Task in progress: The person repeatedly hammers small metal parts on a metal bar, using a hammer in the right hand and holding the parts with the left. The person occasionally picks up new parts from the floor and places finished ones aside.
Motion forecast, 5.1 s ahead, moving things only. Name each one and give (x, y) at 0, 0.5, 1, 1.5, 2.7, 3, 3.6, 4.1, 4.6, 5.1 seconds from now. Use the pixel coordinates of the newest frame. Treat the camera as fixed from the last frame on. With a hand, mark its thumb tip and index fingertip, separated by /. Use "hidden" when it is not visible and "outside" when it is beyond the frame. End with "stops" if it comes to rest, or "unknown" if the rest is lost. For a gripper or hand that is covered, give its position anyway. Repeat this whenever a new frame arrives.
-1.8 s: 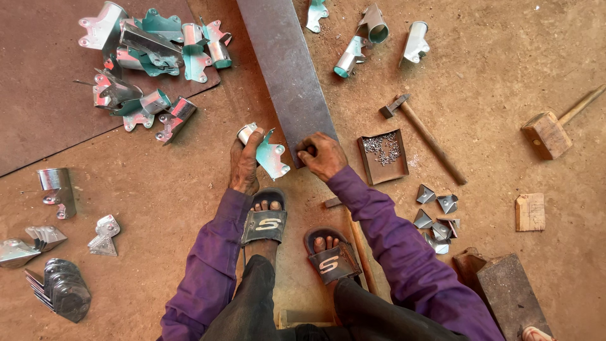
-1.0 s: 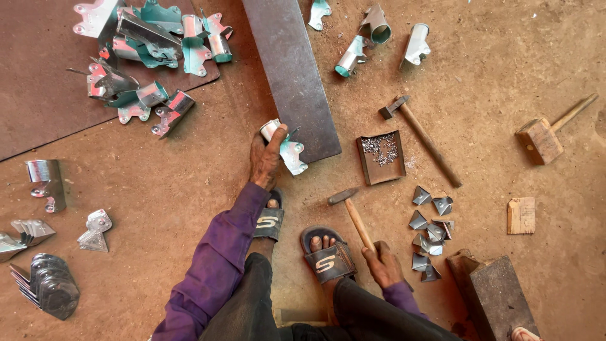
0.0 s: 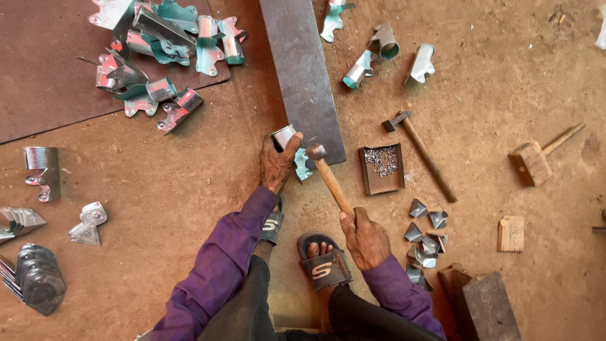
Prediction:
cross-peen hammer with light wooden handle: (331, 184) (427, 266) (353, 226) (352, 237) (355, 238) (365, 234) (340, 188) (343, 188) (463, 293) (348, 228)
silver and teal tubular metal bracket: (294, 151) (294, 151) (294, 148) (290, 146) (287, 139) (288, 139) (290, 137) (289, 135) (290, 134) (268, 125)
left hand: (298, 137)/(279, 133) (300, 136)/(282, 131) (299, 134)/(280, 130) (293, 131)/(277, 126) (285, 120)/(279, 120) (286, 121)/(278, 121) (293, 123)/(276, 123) (295, 122)/(272, 120) (294, 122)/(275, 117) (260, 111)/(251, 107)
right hand: (344, 216)/(351, 218) (376, 249)/(366, 240) (359, 249)/(359, 258) (359, 239)/(354, 235) (349, 252)/(362, 250) (370, 262)/(379, 262) (354, 220)/(355, 226) (359, 224)/(360, 223) (421, 279)/(411, 262) (356, 252)/(360, 253)

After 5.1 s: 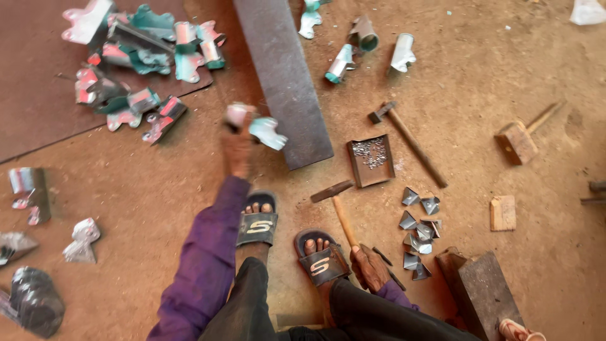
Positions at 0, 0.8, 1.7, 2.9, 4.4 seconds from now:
cross-peen hammer with light wooden handle: (345, 223) (350, 227) (350, 227) (350, 227) (366, 194)
silver and teal tubular metal bracket: (257, 126) (207, 88) stops
silver and teal tubular metal bracket: (340, 63) (340, 63) (268, 145) (289, 148) (297, 151)
left hand: (246, 112)/(238, 109) (263, 166)/(261, 159) (301, 159)/(287, 141) (293, 159)/(291, 133) (302, 159)/(300, 134)
right hand: (353, 246)/(357, 247) (340, 83)/(350, 87) (381, 159)/(384, 151) (387, 156)/(385, 153) (379, 233)/(378, 232)

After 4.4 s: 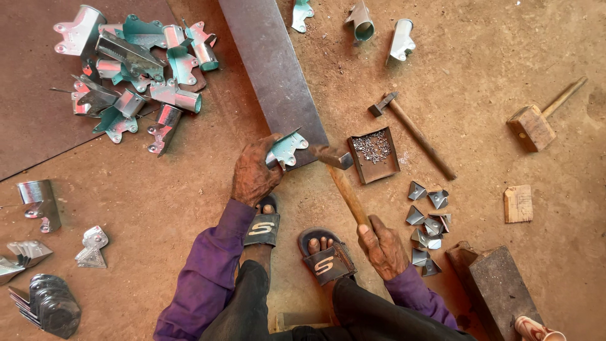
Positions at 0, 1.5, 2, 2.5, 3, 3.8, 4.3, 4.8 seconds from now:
cross-peen hammer with light wooden handle: (348, 194) (398, 210) (345, 178) (353, 234) (353, 234) (348, 229) (351, 206) (339, 177)
silver and teal tubular metal bracket: (285, 150) (290, 150) (289, 150) (284, 143) (285, 141) (284, 137) (289, 139) (290, 138)
right hand: (363, 235)/(363, 233) (382, 245)/(373, 238) (354, 212)/(362, 212) (371, 242)/(369, 238) (338, 209)/(338, 208) (348, 241)/(358, 232) (366, 237)/(367, 246) (353, 210)/(355, 213)

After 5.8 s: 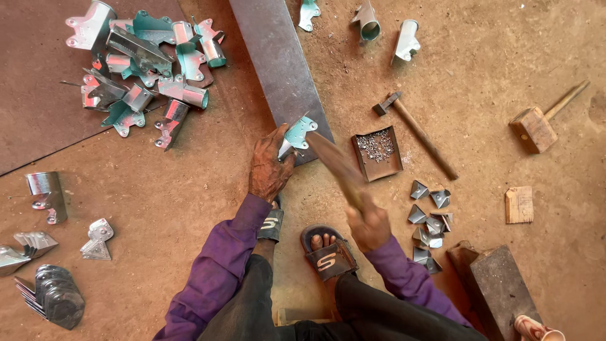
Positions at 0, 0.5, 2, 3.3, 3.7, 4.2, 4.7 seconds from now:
cross-peen hammer with light wooden handle: (343, 172) (367, 224) (358, 216) (316, 176) (345, 203) (327, 184) (356, 235)
silver and teal tubular metal bracket: (296, 135) (289, 146) (275, 149) (282, 146) stops
left hand: (294, 155)/(286, 124) (296, 154)/(279, 133) (268, 129)/(267, 130) (285, 131)/(263, 127) (283, 129)/(260, 127) (282, 128)/(260, 126) (275, 126)/(265, 125)
right hand: (348, 206)/(355, 199) (385, 239)/(384, 243) (351, 222)/(364, 214) (337, 203)/(345, 202) (363, 231)/(356, 235) (347, 213)/(356, 215) (379, 234)/(380, 232)

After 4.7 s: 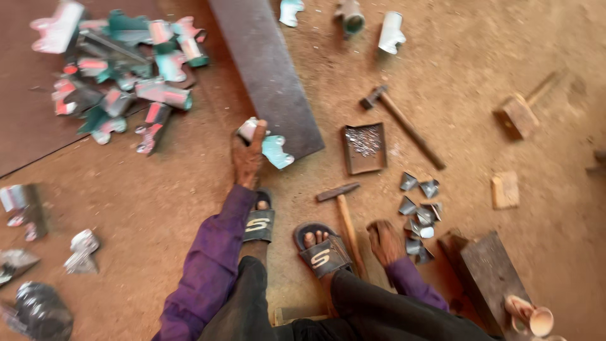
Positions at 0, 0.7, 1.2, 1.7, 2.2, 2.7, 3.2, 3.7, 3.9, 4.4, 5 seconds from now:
cross-peen hammer with light wooden handle: (347, 227) (347, 227) (347, 227) (345, 221) (344, 201) (326, 179) (334, 172) (327, 172) (330, 197) (349, 223) (349, 223)
silver and teal tubular metal bracket: (267, 143) (265, 144) (247, 136) (258, 134) (262, 134) (262, 132) (262, 131) (261, 130) (256, 131) (147, 91) (159, 72)
left hand: (263, 125)/(253, 124) (260, 124)/(252, 126) (237, 118)/(231, 119) (244, 115)/(245, 115) (254, 116)/(240, 116) (258, 116)/(237, 118) (258, 114)/(231, 117) (258, 114)/(233, 116) (249, 116)/(232, 117) (149, 116)/(178, 114) (232, 144)/(227, 131)
right hand: (370, 230)/(370, 228) (358, 153)/(361, 153) (292, 147)/(293, 140) (343, 234)/(353, 236) (357, 230)/(359, 230) (338, 207)/(341, 206) (347, 213)/(343, 203) (342, 210)/(344, 201) (339, 222)/(347, 224) (381, 145)/(382, 146) (398, 69)/(397, 68)

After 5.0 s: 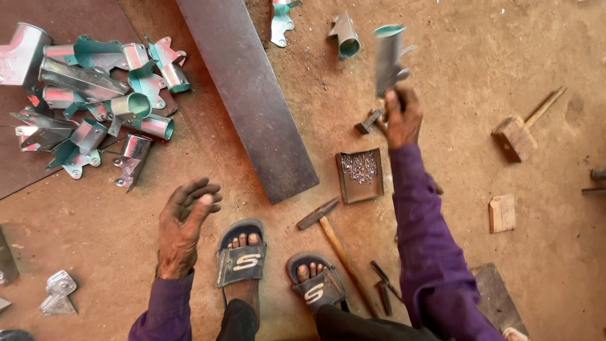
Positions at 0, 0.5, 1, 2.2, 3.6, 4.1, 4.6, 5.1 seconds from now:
cross-peen hammer with light wooden handle: (339, 250) (339, 250) (339, 250) (335, 238) (323, 203) (322, 199) (322, 195) (467, 333)
silver and teal tubular metal bracket: (390, 61) (283, 210) (277, 186) (265, 186) (270, 188) stops
left hand: (211, 198)/(205, 176) (291, 233)/(277, 202) (287, 201)/(269, 172) (267, 200)/(256, 171) (269, 199)/(262, 172) stops
right hand: (389, 94)/(388, 92) (352, 178)/(350, 170) (355, 164)/(355, 158) (330, 223)/(336, 218) (341, 243)/(347, 242) (340, 243)/(346, 238) (339, 240)/(343, 240) (404, 336)/(389, 302)

